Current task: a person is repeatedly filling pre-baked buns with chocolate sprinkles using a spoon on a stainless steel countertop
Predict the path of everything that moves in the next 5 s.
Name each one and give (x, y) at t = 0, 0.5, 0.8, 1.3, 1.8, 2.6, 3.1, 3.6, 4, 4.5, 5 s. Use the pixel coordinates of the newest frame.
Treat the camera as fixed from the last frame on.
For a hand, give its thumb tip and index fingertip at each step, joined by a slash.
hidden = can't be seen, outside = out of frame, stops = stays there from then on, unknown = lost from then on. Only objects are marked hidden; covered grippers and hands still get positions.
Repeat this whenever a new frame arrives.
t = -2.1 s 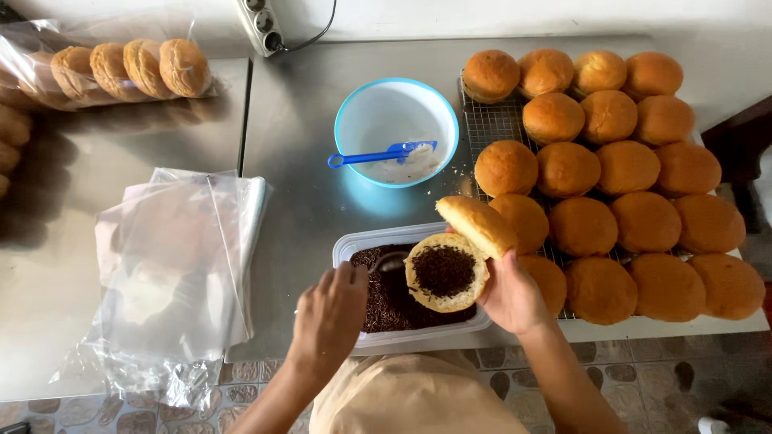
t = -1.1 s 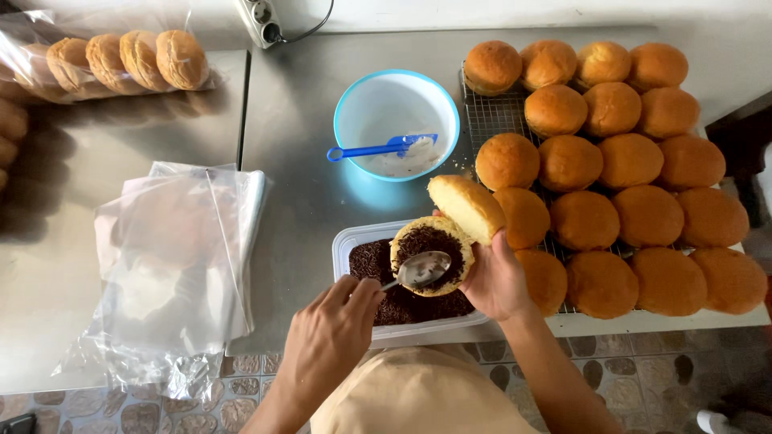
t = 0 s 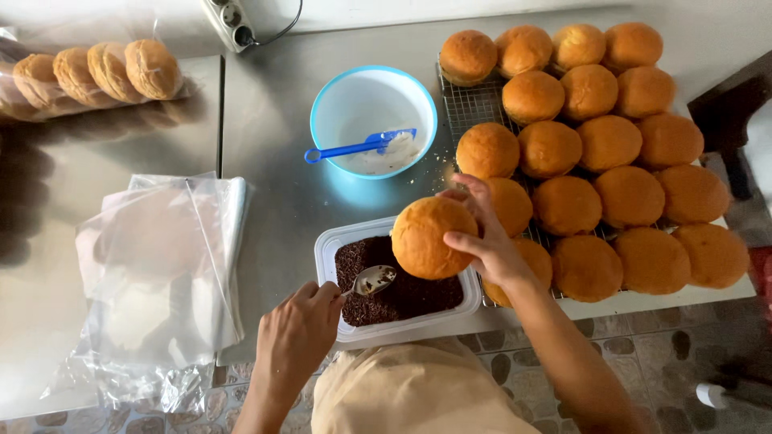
golden sliced bun: (433, 237) (484, 78) (462, 97) (475, 103) stops
golden sliced bun: (487, 151) (487, 151) (487, 151) (479, 150) (517, 146) (479, 246) (424, 253) (480, 237) (422, 244) (427, 250) (441, 245)
metal spoon: (358, 288) (364, 279) (359, 279) (382, 263) (380, 255) (374, 295) (357, 251) (394, 292) (386, 261) (377, 268) (341, 283)
left hand: (342, 299)/(329, 304) (352, 289)/(342, 294) (347, 290)/(338, 297) (355, 285)/(355, 285) (357, 273)/(360, 278) (356, 297)/(349, 302) (321, 285)/(334, 268) (375, 298)/(372, 305) (354, 289)/(362, 280) (353, 282)/(350, 283) (321, 297)/(317, 298)
right hand: (448, 241)/(456, 183) (486, 77)/(499, 40) (454, 99)/(451, 72) (473, 147)/(501, 136) (563, 143)/(533, 111) (530, 236)/(478, 214) (473, 244)/(432, 218) (530, 225)/(498, 199) (473, 237)/(431, 209) (479, 251)/(446, 222) (477, 280)/(456, 200)

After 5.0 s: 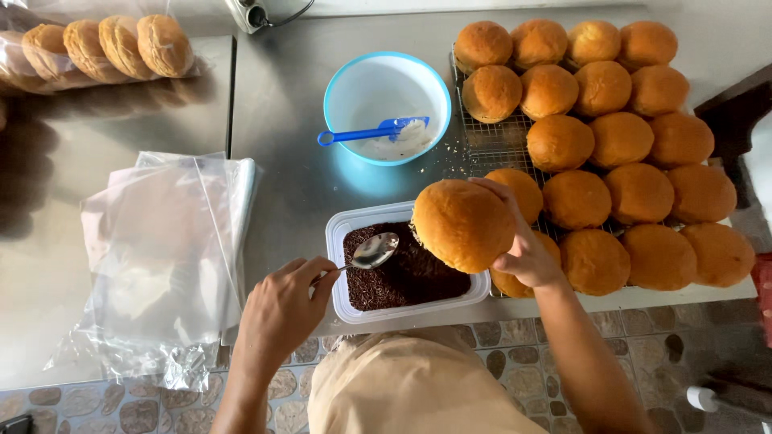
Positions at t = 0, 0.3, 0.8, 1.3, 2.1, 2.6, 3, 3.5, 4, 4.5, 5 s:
golden sliced bun: (463, 224) (443, 226) (532, 123) (493, 139) (499, 141) stops
golden sliced bun: (517, 194) (517, 194) (517, 194) (517, 194) (557, 165) (512, 226) (494, 229) (455, 228) (497, 220) (444, 216) (459, 217)
metal spoon: (355, 263) (350, 260) (352, 257) (351, 252) (379, 235) (405, 278) (374, 260) (373, 225) (394, 266) (398, 251) (364, 254)
left hand: (334, 275)/(330, 277) (331, 274)/(328, 271) (333, 271)/(330, 271) (334, 264)/(330, 265) (351, 251)/(358, 248) (402, 280)/(402, 281) (362, 266)/(356, 269) (335, 252)/(340, 246) (375, 271)/(366, 275) (370, 271)/(368, 268) (341, 265)/(339, 263)
right hand: (497, 261)/(476, 182) (454, 230)/(471, 162) (544, 116)/(554, 91) (500, 143)/(502, 116) (597, 186)/(562, 148) (568, 227)/(516, 203) (540, 235)/(500, 206) (501, 230)/(466, 203) (539, 230)/(514, 196) (501, 210)/(452, 184) (501, 236)/(473, 190)

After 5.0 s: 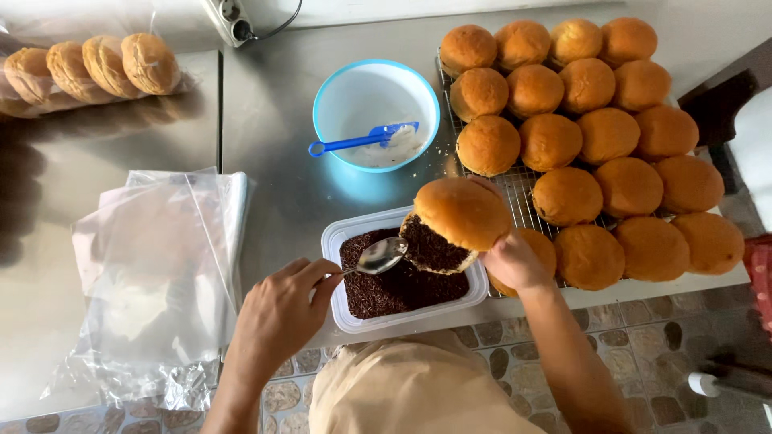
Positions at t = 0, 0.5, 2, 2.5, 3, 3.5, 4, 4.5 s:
golden sliced bun: (454, 224) (447, 235) (506, 199) stops
golden sliced bun: (528, 259) (528, 259) (513, 272) (537, 231) (504, 250) (437, 241) (465, 237) (450, 234)
metal spoon: (361, 266) (340, 263) (363, 262) (379, 275) (395, 288) (386, 258) (403, 286) (390, 263)
left hand: (338, 279)/(336, 277) (318, 278)/(319, 276) (343, 273)/(342, 271) (383, 282)/(388, 283) (388, 285)/(386, 292) (363, 275)/(359, 271) (386, 290)/(384, 300) (366, 276)/(363, 276)
right hand: (495, 242)/(465, 196) (466, 251)/(487, 162) (507, 283)/(520, 243) (569, 261)/(553, 214) (569, 244)/(518, 216) (491, 233)/(447, 217) (525, 225)/(471, 207) (504, 224)/(453, 205)

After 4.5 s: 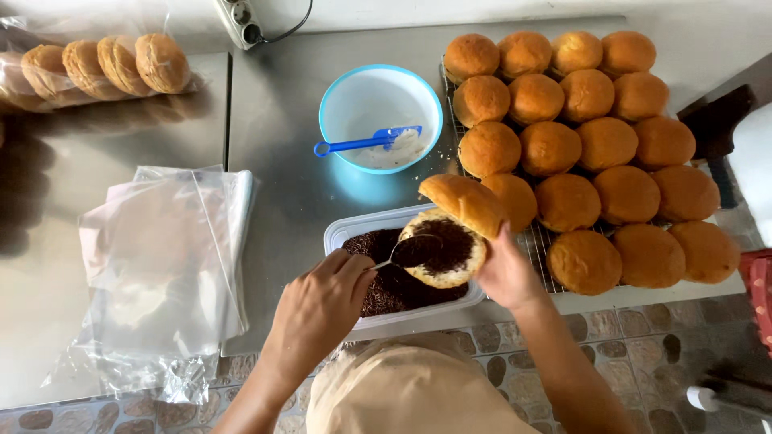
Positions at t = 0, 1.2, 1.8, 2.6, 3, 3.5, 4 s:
golden sliced bun: (451, 233) (454, 233) (468, 221) (534, 267) (521, 267) stops
metal spoon: (392, 260) (344, 269) (339, 266) (397, 268) (400, 269) (378, 270) (322, 237)
plastic tub of chocolate sprinkles: (404, 268) (404, 268) (404, 268) (404, 268) (404, 268) (396, 266) (334, 238)
left hand: (369, 272)/(366, 272) (322, 283)/(323, 279) (316, 280)/(319, 277) (368, 271)/(365, 281) (369, 278)/(376, 267) (359, 327)/(387, 322) (315, 280)/(318, 278)
right hand: (504, 224)/(455, 206) (494, 256)/(468, 195) (513, 211)/(495, 182) (552, 275)/(573, 281) (538, 283)/(562, 274) (535, 329)/(535, 322) (491, 306)/(502, 260)

